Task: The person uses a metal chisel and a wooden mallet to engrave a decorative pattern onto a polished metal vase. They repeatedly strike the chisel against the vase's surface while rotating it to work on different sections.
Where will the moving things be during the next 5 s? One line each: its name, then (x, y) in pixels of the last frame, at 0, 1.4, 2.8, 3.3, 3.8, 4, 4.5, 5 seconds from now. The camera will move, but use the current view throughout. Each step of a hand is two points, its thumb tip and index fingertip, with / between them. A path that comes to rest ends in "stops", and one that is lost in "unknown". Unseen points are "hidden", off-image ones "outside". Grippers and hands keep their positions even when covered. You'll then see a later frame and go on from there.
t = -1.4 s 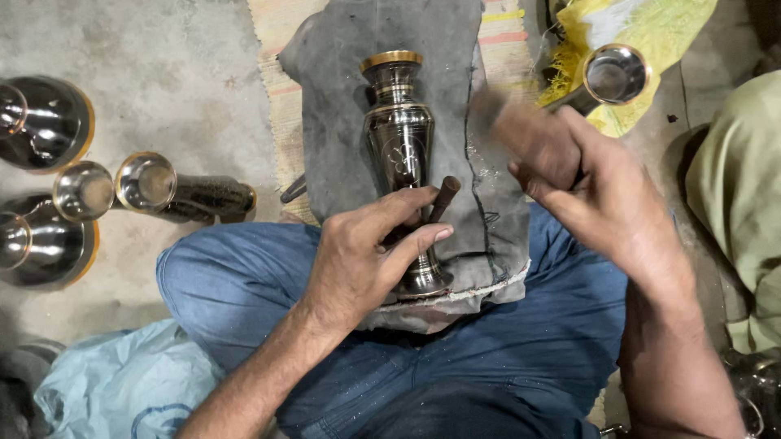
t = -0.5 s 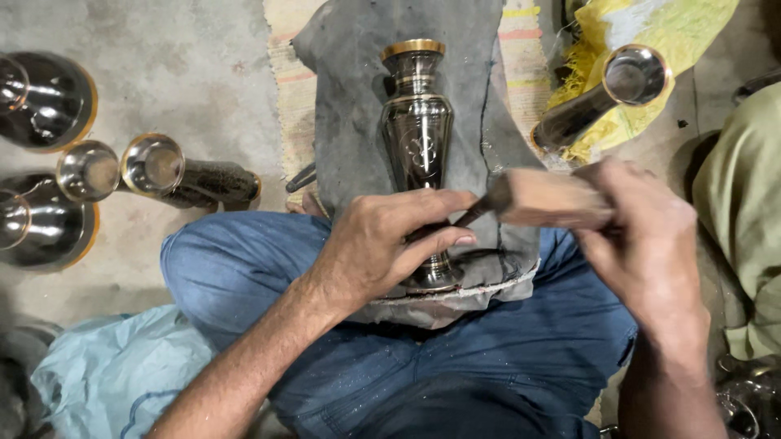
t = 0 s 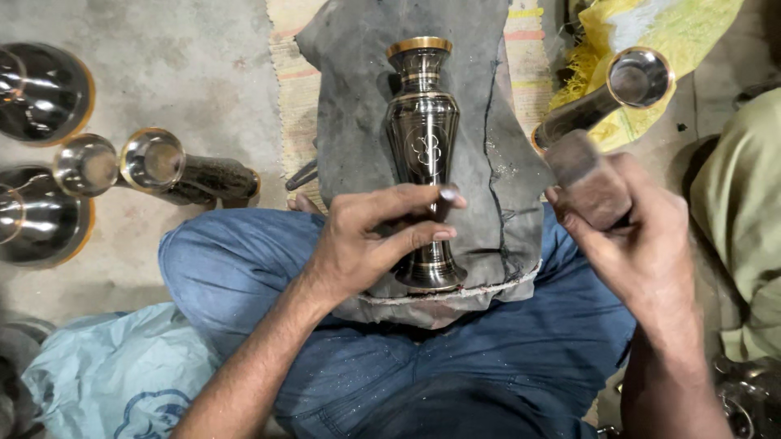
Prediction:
dark polished metal vase with gold rim: (425, 162) (427, 162) (417, 163) (410, 163) (409, 162) (409, 163) (415, 162) (418, 162)
metal chisel: (441, 210) (430, 200) (431, 194) (459, 206) (452, 206) (434, 207) (461, 220) (441, 213)
wooden block mallet: (592, 185) (509, 133) (534, 235) (560, 173) (536, 175) (510, 166) (574, 177) (563, 192)
left hand: (443, 231)/(448, 188) (437, 232)/(434, 199) (441, 225)/(433, 183) (459, 231)/(457, 188) (452, 233)/(447, 194) (440, 234)/(426, 193) (452, 246)/(453, 206) (436, 239)/(449, 202)
right hand: (553, 211)/(584, 181) (542, 168)/(549, 119) (512, 269)/(542, 241) (560, 211)/(579, 156) (554, 201)/(563, 171) (538, 183)/(555, 151) (555, 219)/(559, 193) (566, 198)/(581, 159)

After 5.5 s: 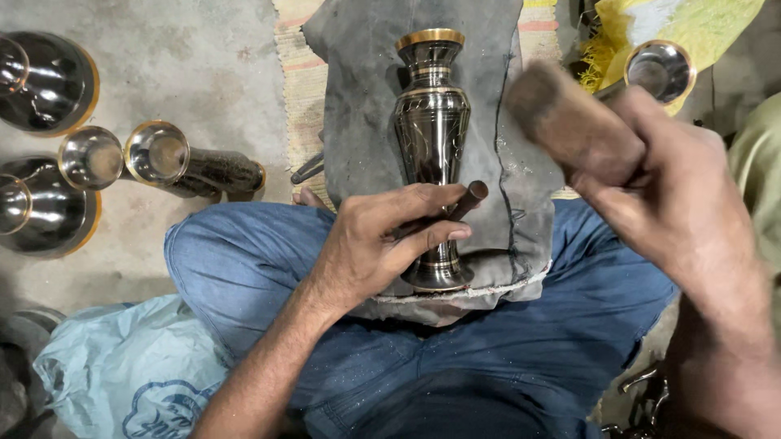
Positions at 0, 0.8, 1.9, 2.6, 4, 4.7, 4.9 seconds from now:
metal chisel: (459, 209) (447, 207) (409, 192) (474, 211) (433, 208) (458, 214) (446, 202)
wooden block mallet: (580, 130) (542, 147) (448, 282) (608, 180) (570, 187) (565, 183) (534, 160)
left hand: (453, 240)/(455, 198) (444, 237)/(439, 196) (417, 213)/(410, 171) (466, 238)/(471, 198) (431, 229)/(441, 193) (452, 237)/(464, 199) (445, 228)/(444, 190)
right hand: (581, 184)/(597, 136) (574, 167)/(595, 134) (486, 300)/(481, 256) (574, 216)/(592, 180) (567, 204)/(585, 158) (581, 187)/(599, 158) (569, 159)/(592, 138)

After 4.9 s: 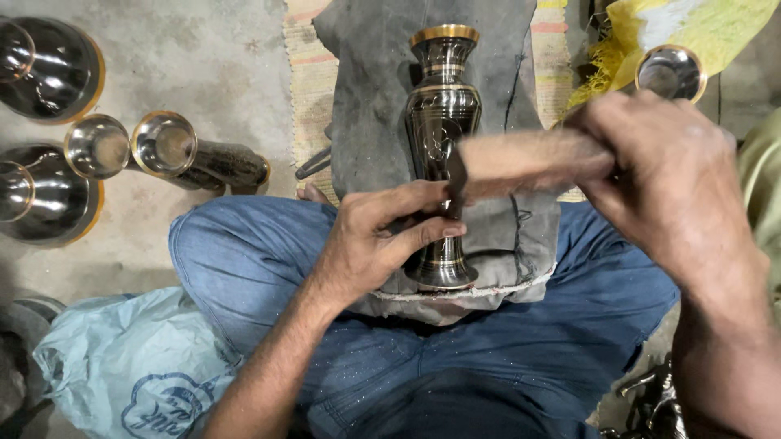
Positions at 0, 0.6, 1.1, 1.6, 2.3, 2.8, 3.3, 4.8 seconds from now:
metal chisel: (450, 202) (440, 200) (426, 203) (420, 186) (468, 205) (452, 200) (432, 187) (451, 198)
wooden block mallet: (539, 162) (499, 143) (527, 233) (479, 269) (566, 184) (530, 153) (506, 104) (565, 186)
left hand: (449, 228)/(449, 190) (448, 229)/(445, 198) (430, 232)/(434, 199) (433, 215)/(422, 173) (457, 233)/(472, 195) (453, 223)/(453, 183) (442, 219)/(435, 184) (454, 226)/(450, 181)
right hand: (575, 162)/(598, 142) (542, 147)/(546, 106) (579, 238)/(583, 194) (502, 304)/(494, 247) (595, 200)/(609, 152) (559, 160)/(580, 140) (527, 144)/(538, 109) (537, 241)/(557, 208)

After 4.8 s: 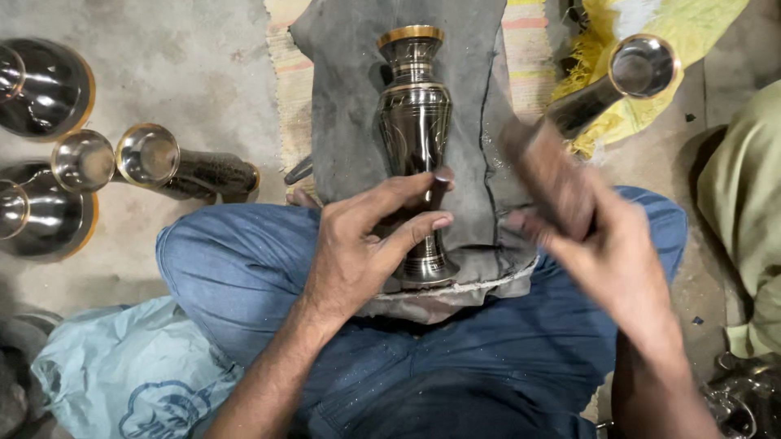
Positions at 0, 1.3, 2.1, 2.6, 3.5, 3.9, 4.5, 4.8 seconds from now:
metal chisel: (436, 196) (435, 193) (445, 197) (386, 194) (460, 195) (459, 201) (443, 190) (446, 200)
wooden block mallet: (553, 179) (536, 104) (549, 133) (463, 301) (536, 171) (532, 172) (531, 152) (513, 157)
left hand: (440, 223)/(435, 179) (440, 222)/(432, 177) (440, 228)/(438, 187) (400, 214)/(398, 197) (460, 222)/(454, 181) (458, 228)/(457, 193) (446, 218)/(434, 177) (448, 225)/(439, 183)
right hand: (527, 236)/(546, 202) (528, 146)/(554, 130) (552, 177)/(566, 142) (500, 287)/(493, 244) (549, 218)/(564, 155) (548, 197)/(563, 158) (540, 191)/(531, 165) (540, 172)/(552, 153)

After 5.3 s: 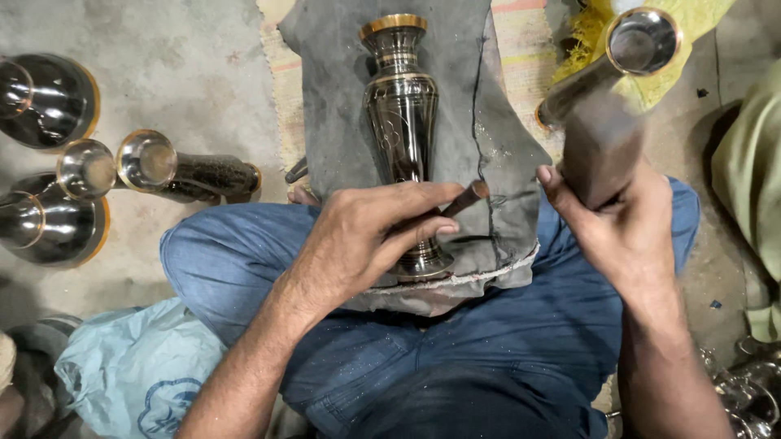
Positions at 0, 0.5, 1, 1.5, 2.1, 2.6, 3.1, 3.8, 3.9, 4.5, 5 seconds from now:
metal chisel: (458, 206) (438, 191) (443, 197) (421, 184) (439, 216) (356, 182) (387, 183) (457, 183) (456, 179) (441, 182) (443, 193)
wooden block mallet: (602, 152) (548, 156) (530, 146) (484, 76) (536, 161) (450, 324) (443, 280) (550, 143) (561, 128) (554, 106) (561, 118)
left hand: (444, 235)/(452, 195) (430, 217)/(435, 176) (433, 222)/(434, 182) (424, 216)/(415, 179) (427, 241)/(437, 204) (371, 198)/(361, 168) (398, 203)/(385, 161) (460, 209)/(453, 166) (457, 208)/(450, 169) (445, 213)/(433, 170) (442, 223)/(433, 178)
right hand: (546, 181)/(575, 170) (563, 167)/(575, 121) (565, 146)/(575, 118) (516, 128)/(534, 94) (534, 166)/(546, 122) (492, 302)/(475, 263) (492, 285)/(474, 246) (576, 181)/(583, 122) (568, 160)/(584, 112) (546, 164)/(557, 146) (538, 169)/(559, 130)

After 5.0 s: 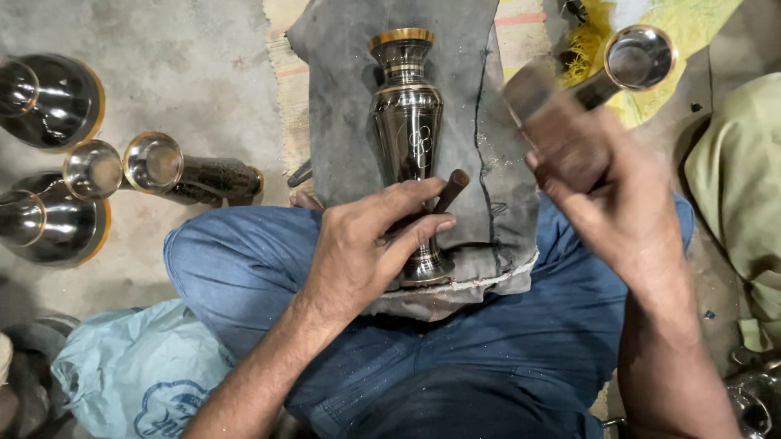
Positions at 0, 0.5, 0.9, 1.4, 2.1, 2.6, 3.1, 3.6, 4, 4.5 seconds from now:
metal chisel: (444, 200) (464, 213) (441, 197) (434, 191) (429, 204) (351, 186) (436, 190) (453, 197) (454, 194) (429, 188)
wooden block mallet: (560, 129) (549, 176) (561, 160) (535, 115) (496, 153) (444, 315) (535, 215) (569, 156) (586, 120) (497, 139)
left hand: (444, 229)/(435, 185) (452, 241)/(459, 204) (434, 227)/(444, 183) (434, 224)/(429, 181) (432, 237)/(430, 205) (366, 196)/(356, 170) (440, 220)/(434, 177) (445, 221)/(450, 179) (445, 223)/(444, 183) (436, 215)/(421, 180)
right hand: (537, 178)/(559, 141) (557, 207)/(560, 167) (561, 183)/(569, 132) (552, 158)/(572, 131) (539, 173)/(547, 133) (491, 303)/(475, 251) (523, 260)/(523, 221) (552, 182)/(576, 150) (565, 178)/(580, 139) (538, 151)/(549, 117)

